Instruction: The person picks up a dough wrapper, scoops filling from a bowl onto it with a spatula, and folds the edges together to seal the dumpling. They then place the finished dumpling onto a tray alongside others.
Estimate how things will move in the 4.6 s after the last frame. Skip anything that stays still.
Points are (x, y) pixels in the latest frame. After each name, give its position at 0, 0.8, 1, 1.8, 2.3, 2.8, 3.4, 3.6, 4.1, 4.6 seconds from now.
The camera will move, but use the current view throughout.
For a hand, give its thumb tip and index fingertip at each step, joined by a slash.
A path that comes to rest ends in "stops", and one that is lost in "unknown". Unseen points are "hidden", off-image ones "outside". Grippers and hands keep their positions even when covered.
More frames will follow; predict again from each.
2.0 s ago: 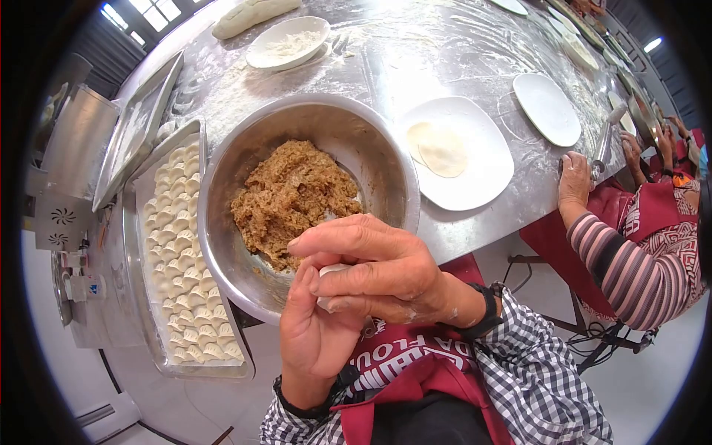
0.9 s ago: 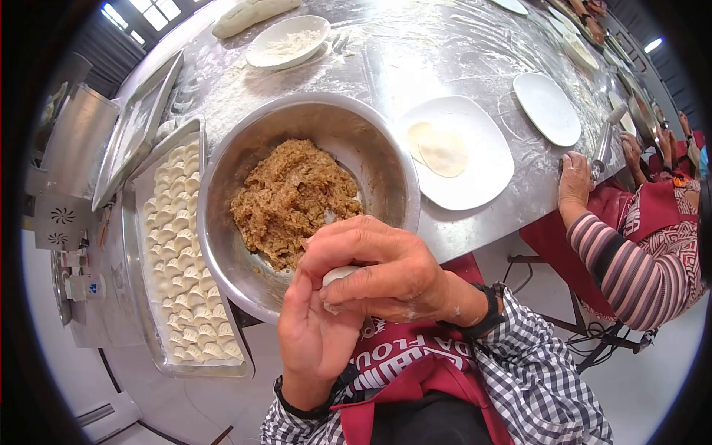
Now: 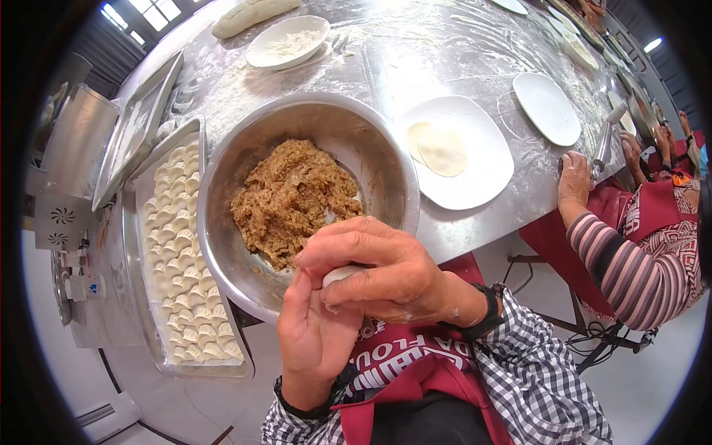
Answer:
pleated dumpling: (339, 276) (343, 274) (344, 272) (348, 269) (348, 274) (353, 280) (361, 281) (361, 279) (358, 302) (345, 282)
left hand: (295, 268)/(332, 238) (295, 269)/(338, 242) (294, 271)/(336, 241) (295, 268)/(338, 235) (295, 268)/(344, 234) (308, 273)/(348, 236) (304, 270)/(348, 241) (305, 273)/(346, 239) (302, 274)/(358, 249) (298, 271)/(351, 242)
right hand: (336, 309)/(334, 295) (337, 305)/(343, 293) (340, 307)/(342, 292) (341, 303)/(344, 289) (348, 303)/(346, 289) (356, 313)/(351, 301) (357, 319)/(346, 309) (357, 320)/(346, 308) (356, 314)/(349, 299) (353, 300)/(348, 277)

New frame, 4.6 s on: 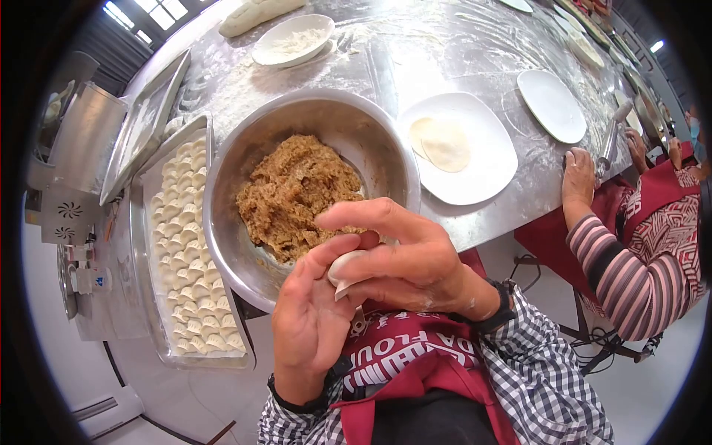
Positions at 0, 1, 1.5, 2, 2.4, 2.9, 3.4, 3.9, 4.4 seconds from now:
pleated dumpling: (345, 270) (347, 288) (347, 294) (331, 296) (334, 289) (326, 292) (334, 282) (340, 291) (333, 285)
left hand: (299, 258)/(352, 231) (282, 258)/(337, 234) (282, 260)/(336, 239) (290, 257)/(321, 231) (291, 253)/(337, 229) (294, 254)/(329, 226) (287, 255)/(326, 236) (290, 256)/(333, 241) (278, 266)/(324, 247)
right hand: (353, 288)/(347, 264) (341, 312)/(333, 262) (341, 319)/(332, 271) (330, 296)/(327, 271) (336, 316)/(326, 257) (332, 300)/(331, 273) (332, 313)/(328, 275) (337, 308)/(324, 268) (335, 300)/(329, 272)

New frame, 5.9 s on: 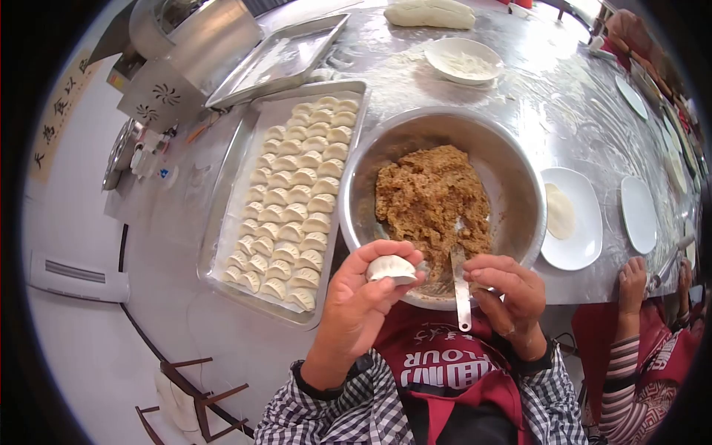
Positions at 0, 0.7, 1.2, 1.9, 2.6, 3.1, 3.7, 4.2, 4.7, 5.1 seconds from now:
pleated dumpling: (390, 269) (191, 160) (247, 106) (279, 116) hidden hidden hidden hidden hidden hidden
flat metal spatula: (461, 287) (458, 281) (456, 273) (456, 271) (468, 286) stops
left hand: (393, 282)/(396, 243) (186, 158)/(197, 151) (247, 113)/(252, 105) (276, 124)/(282, 115) (270, 122)/(274, 109) unknown
right hand: (472, 291)/(477, 274) (466, 292)/(466, 281) (460, 287)/(457, 278) (457, 271)/(456, 266) (548, 246)/(548, 232) unknown

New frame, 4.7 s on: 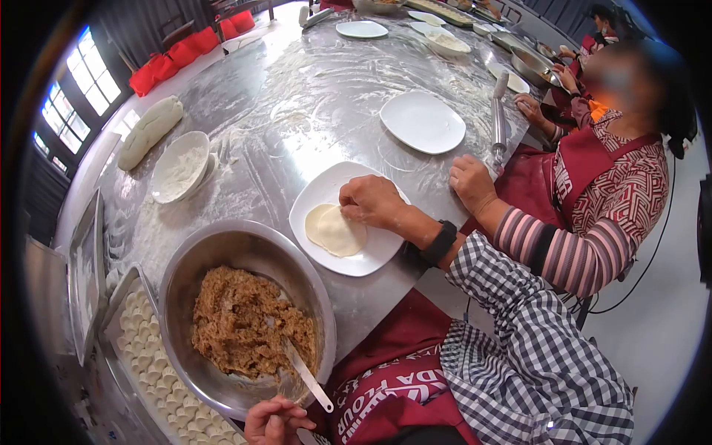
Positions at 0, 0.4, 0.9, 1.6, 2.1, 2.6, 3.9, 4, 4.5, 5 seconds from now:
round dough wrapper: (339, 231) (344, 232) (348, 237) (243, 381) (237, 402) (245, 413) (257, 391) (255, 389) (258, 385) (258, 380)
flat metal spatula: (308, 375) (308, 375) (308, 375) (317, 386) hidden hidden (275, 375) (281, 381) (283, 371) (291, 364)
left hand: (274, 418)/(276, 402) (275, 417)/(277, 402) (276, 417)/(277, 401) (208, 386)/(232, 355) (217, 408)/(212, 383) (223, 419)/(217, 395) (222, 398)/(232, 368) (222, 396)/(233, 366) (223, 392)/(231, 361) (224, 387)/(233, 358)
right hand: (349, 208)/(348, 205) (357, 212)/(357, 211) (352, 227)/(347, 211) (308, 389)/(278, 386) (299, 372)/(290, 369) (288, 350)/(276, 346) (304, 386)/(291, 384) (313, 394)/(303, 393) (319, 388)/(302, 383) (327, 385)/(316, 383)

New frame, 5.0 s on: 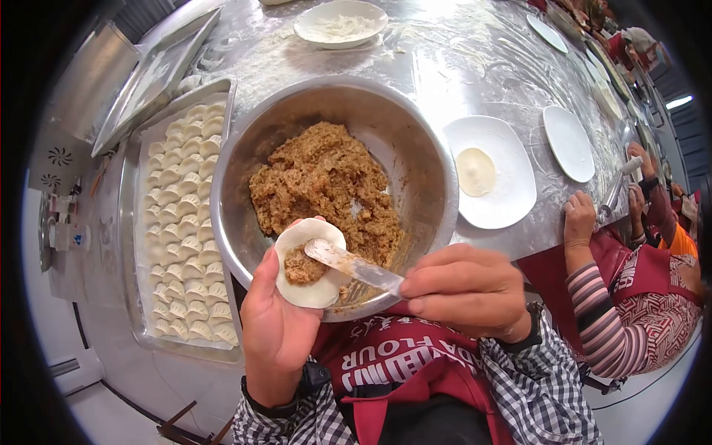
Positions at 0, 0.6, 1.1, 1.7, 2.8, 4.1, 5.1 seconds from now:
round dough wrapper: (310, 264) (320, 271) (309, 268) (308, 255) (309, 253) (346, 279) (352, 292)
flat metal spatula: (358, 267) (400, 262) (428, 255) (359, 282) (365, 281) hidden hidden
left hand: (265, 250)/(299, 223) (274, 254)/(306, 229) (264, 251)/(287, 224) (269, 245)/(293, 212) (264, 242)/(294, 210) (303, 259)/(335, 227) (370, 304)/(344, 252)
right hand: (424, 312)/(419, 304) (440, 258)/(430, 247) (485, 255)/(481, 240) (422, 333)/(414, 322) (432, 318)/(427, 312) (389, 301)/(381, 284) (381, 283)/(386, 263)

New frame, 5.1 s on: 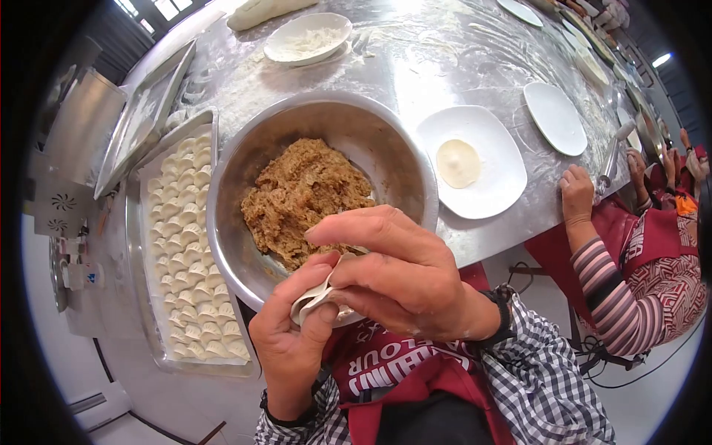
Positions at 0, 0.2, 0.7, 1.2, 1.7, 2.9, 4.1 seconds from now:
round dough wrapper: (317, 299) (312, 287) (321, 296) (328, 291) (326, 291) (335, 297) (335, 302)
left hand: (338, 308)/(313, 263) (331, 314)/(305, 254) (339, 317)/(295, 265) (345, 300)/(303, 256) (347, 295)/(304, 251) (357, 305)/(320, 262) (352, 308)/(327, 260)
right hand: (340, 289)/(338, 271) (355, 280)/(355, 254) (358, 303)/(354, 272) (353, 296)/(356, 267) (354, 292)/(360, 264) (361, 292)/(363, 270) (355, 296)/(358, 279)

